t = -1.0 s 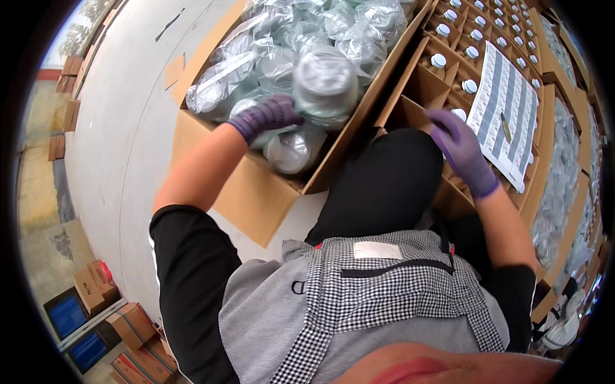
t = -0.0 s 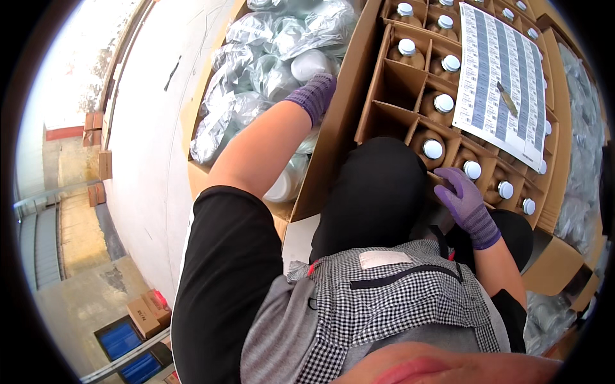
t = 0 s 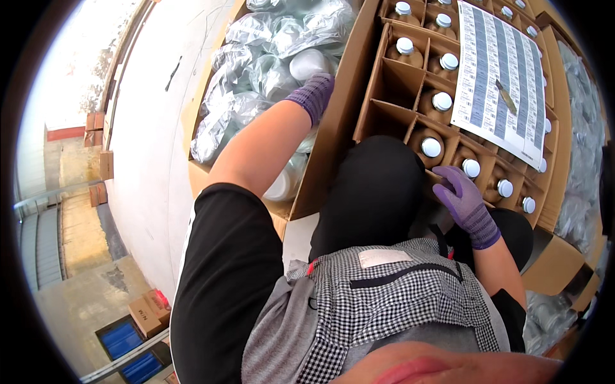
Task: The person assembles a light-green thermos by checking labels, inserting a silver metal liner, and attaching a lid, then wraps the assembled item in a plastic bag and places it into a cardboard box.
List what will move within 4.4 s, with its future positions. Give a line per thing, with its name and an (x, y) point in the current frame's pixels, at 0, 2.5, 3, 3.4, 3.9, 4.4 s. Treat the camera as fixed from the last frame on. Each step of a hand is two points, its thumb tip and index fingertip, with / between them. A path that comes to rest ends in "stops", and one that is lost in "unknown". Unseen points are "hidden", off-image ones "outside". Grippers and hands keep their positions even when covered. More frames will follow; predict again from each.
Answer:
light-green thermos body: hidden (427, 297) (461, 267) (423, 283) (435, 270) (434, 282)
clear plastic bag: hidden (411, 299) (389, 277) (389, 277) (396, 265) (399, 276)
gray threaded base cap: hidden (507, 313) (545, 270) (490, 305) (510, 271) (506, 298)
small metal blade: (505, 96) (505, 96) (505, 96) (505, 96) (517, 166) (508, 268)
blue and white barcode sticker: hidden (485, 290) (519, 255) (470, 293) (483, 273) (481, 293)
bagged thermos with gray top: (309, 68) (300, 126) stops
left hand: (332, 105)/(332, 100) (340, 267)/(363, 240) (380, 276)/(374, 225) (349, 278)/(368, 253) (355, 291)/(368, 253) (356, 300)/(367, 267)
right hand: (438, 190)/(437, 172) (472, 307)/(517, 259) (389, 343)/(371, 324) (557, 204)/(561, 180) (505, 85)/(508, 91) (520, 279)/(511, 264)

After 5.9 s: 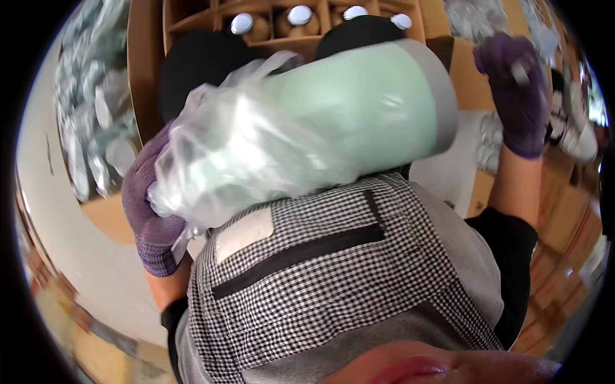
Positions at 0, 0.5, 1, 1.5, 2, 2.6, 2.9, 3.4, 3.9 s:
light-green thermos body: (307, 132) (260, 111) (176, 40) (309, 76) (319, 88) (330, 94) (306, 67) (271, 54) (275, 64)
clear plastic bag: (245, 154) (173, 156) (192, 157) (248, 122) (262, 121) (274, 113) (242, 119) (218, 118) (219, 125)
gray threaded base cap: (437, 94) (335, 78) hidden (420, 7) (446, 21) (456, 28) (419, 12) outside outside
black oval sticker: hidden hidden outside (404, 88) (426, 101) (419, 118) (422, 62) hidden hidden
left hand: (190, 193)/(175, 138) (134, 164)/(123, 131) (97, 120)/(119, 85) (211, 89)/(236, 60) (229, 104)/(253, 70) (235, 102)/(258, 65) (208, 89)/(230, 54) (173, 86)/(188, 56) (170, 91)/(182, 59)
right hand: (525, 64)/(508, 72) (381, 54)/(378, 58) (425, 71)/(422, 64) (438, 88)/(431, 64) (459, 102)/(453, 83) (437, 131)/(441, 124) (436, 84)/(435, 84) (363, 56)/(372, 54) (370, 82)/(370, 88)

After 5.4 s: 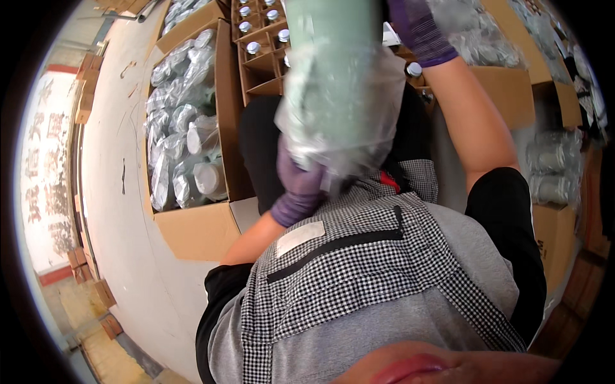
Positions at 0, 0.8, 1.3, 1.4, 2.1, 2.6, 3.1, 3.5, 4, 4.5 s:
light-green thermos body: (336, 77) (310, 67) (316, 69) (316, 69) (316, 69) (316, 69) (316, 69) (316, 69) (313, 55) (269, 55)
clear plastic bag: (338, 110) (332, 128) (335, 143) (335, 143) (335, 143) (335, 143) (335, 143) (335, 143) (328, 131) (321, 127)
gray threaded base cap: hidden (303, 41) (341, 2) (341, 2) (341, 2) (341, 2) (341, 2) (341, 2) (326, 16) (298, 11)
small metal blade: hidden hidden hidden hidden (348, 45) hidden hidden hidden outside outside
gray and white barcode label: hidden hidden hidden hidden hidden hidden hidden (375, 13) (365, 10) (343, 25)
sheet of labels: (389, 35) (331, 19) (336, 21) (336, 21) (339, 19) (343, 9) (344, 8) (349, 3) outside outside
left hand: (318, 155)/(295, 129) (294, 24)/(294, 43) (329, 34)/(327, 47) (323, 37)/(323, 51) (317, 38)/(321, 53) (330, 34)/(332, 50) (326, 33)/(330, 51) (310, 26)/(326, 44) (317, 10)/(315, 20) (289, 5)/(309, 8)
right hand: outside (362, 45)/(359, 34) (352, 56)/(348, 47) (351, 55)/(348, 48) (342, 50)/(339, 39) (336, 47)/(334, 40) (341, 45)/(341, 44) (386, 13)/(383, 14) (382, 3)/outside (352, 9)/outside

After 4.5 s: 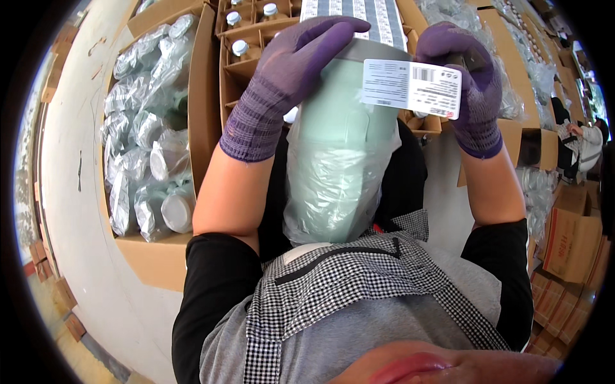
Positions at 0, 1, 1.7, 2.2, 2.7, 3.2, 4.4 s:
light-green thermos body: (341, 144) (342, 135) (350, 138) (349, 137) (352, 141) (362, 162) (339, 193)
clear plastic bag: (336, 190) (333, 186) (331, 183) (325, 184) (330, 186) (342, 193) (343, 210)
gray threaded base cap: (370, 50) (363, 50) (366, 55) (367, 52) (371, 51) (374, 63) (339, 119)
small metal blade: (465, 60) (475, 88) (419, 92) (399, 92) (395, 88) hidden hidden
gray and white barcode label: (411, 87) (416, 98) (364, 95) (353, 92) (350, 91) (350, 98) hidden
left hand: (352, 30)/(358, 31) (324, 29)/(336, 29) (373, 92)/(342, 23) (355, 85)/(335, 28) (343, 71)/(333, 28) (311, 34)/(318, 35) (285, 57)/(307, 53)
right hand: (433, 74)/(423, 49) (434, 92)/(415, 81) (389, 92)/(391, 86) (379, 78)/(392, 65) (373, 80)/(392, 63) (378, 70)/(377, 44) (372, 95)/(369, 79)

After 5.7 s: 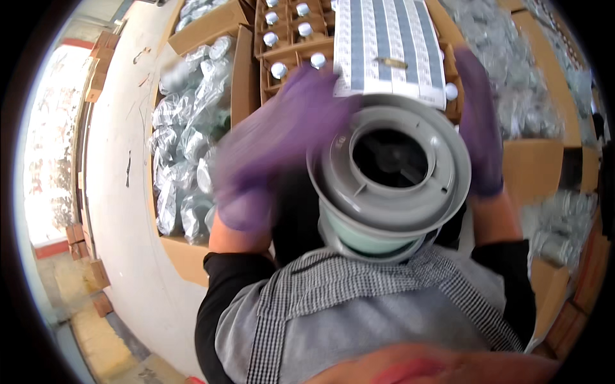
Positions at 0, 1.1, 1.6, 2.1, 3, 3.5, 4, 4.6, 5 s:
light-green thermos body: (370, 240) (383, 182) (383, 182) (383, 182) (383, 182) (383, 182) (383, 182) (386, 199) (379, 197)
clear plastic bag: (370, 256) (387, 230) stops
gray threaded base cap: (389, 163) (328, 27) (344, 20) (381, 18) (409, 74) (425, 80) stops
silver thermos liner: (280, 74) (280, 74) (280, 74) (280, 74) (291, 67) (357, 25) (383, 70) (381, 135) (377, 132)
left hand: (318, 201)/(371, 133) (340, 31)/(333, 28) (350, 33)/(347, 28) (396, 60)/(378, 29) (290, 59)/(282, 51) (352, 25)/outside (370, 135)/(337, 33) (369, 123)/(353, 76) (362, 174)/(386, 86)
right hand: (433, 119)/(437, 64) (366, 33)/(366, 11) (363, 49)/outside (388, 48)/outside (396, 76)/(402, 51) outside (428, 137)/(401, 50) (443, 140)/(433, 117) (427, 129)/(410, 93)

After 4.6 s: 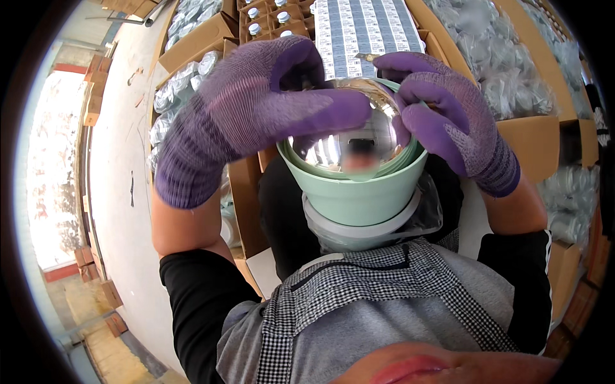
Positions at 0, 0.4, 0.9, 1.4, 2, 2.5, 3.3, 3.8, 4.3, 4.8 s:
light-green thermos body: (357, 192) (352, 191) (355, 173) stops
gray threaded base cap: (393, 70) (393, 70) (398, 72) (361, 37) (354, 74) (340, 58) (388, 84) (372, 88) (370, 85) (379, 85)
silver thermos liner: (348, 130) (344, 127) (351, 130) (362, 142) (362, 142) (362, 142) hidden hidden hidden hidden
left hand: (332, 119)/(318, 77) (330, 170)/(351, 82) (306, 164)/(352, 92) (300, 44)/(312, 34) (286, 102)/(303, 32) (278, 77)/(293, 36) (392, 122)/(361, 74) (372, 123)/(350, 80) (361, 103)/(339, 69) (380, 89)/(344, 66)
right hand: (409, 124)/(402, 105) (397, 117)/(375, 84) (400, 93)/(386, 69) (371, 37)/(366, 12) (418, 70)/(418, 40) (429, 11)/(384, 8) (364, 42)/(320, 50) (369, 48)/(325, 55) (362, 46)/(331, 48) (347, 60)/(318, 58)

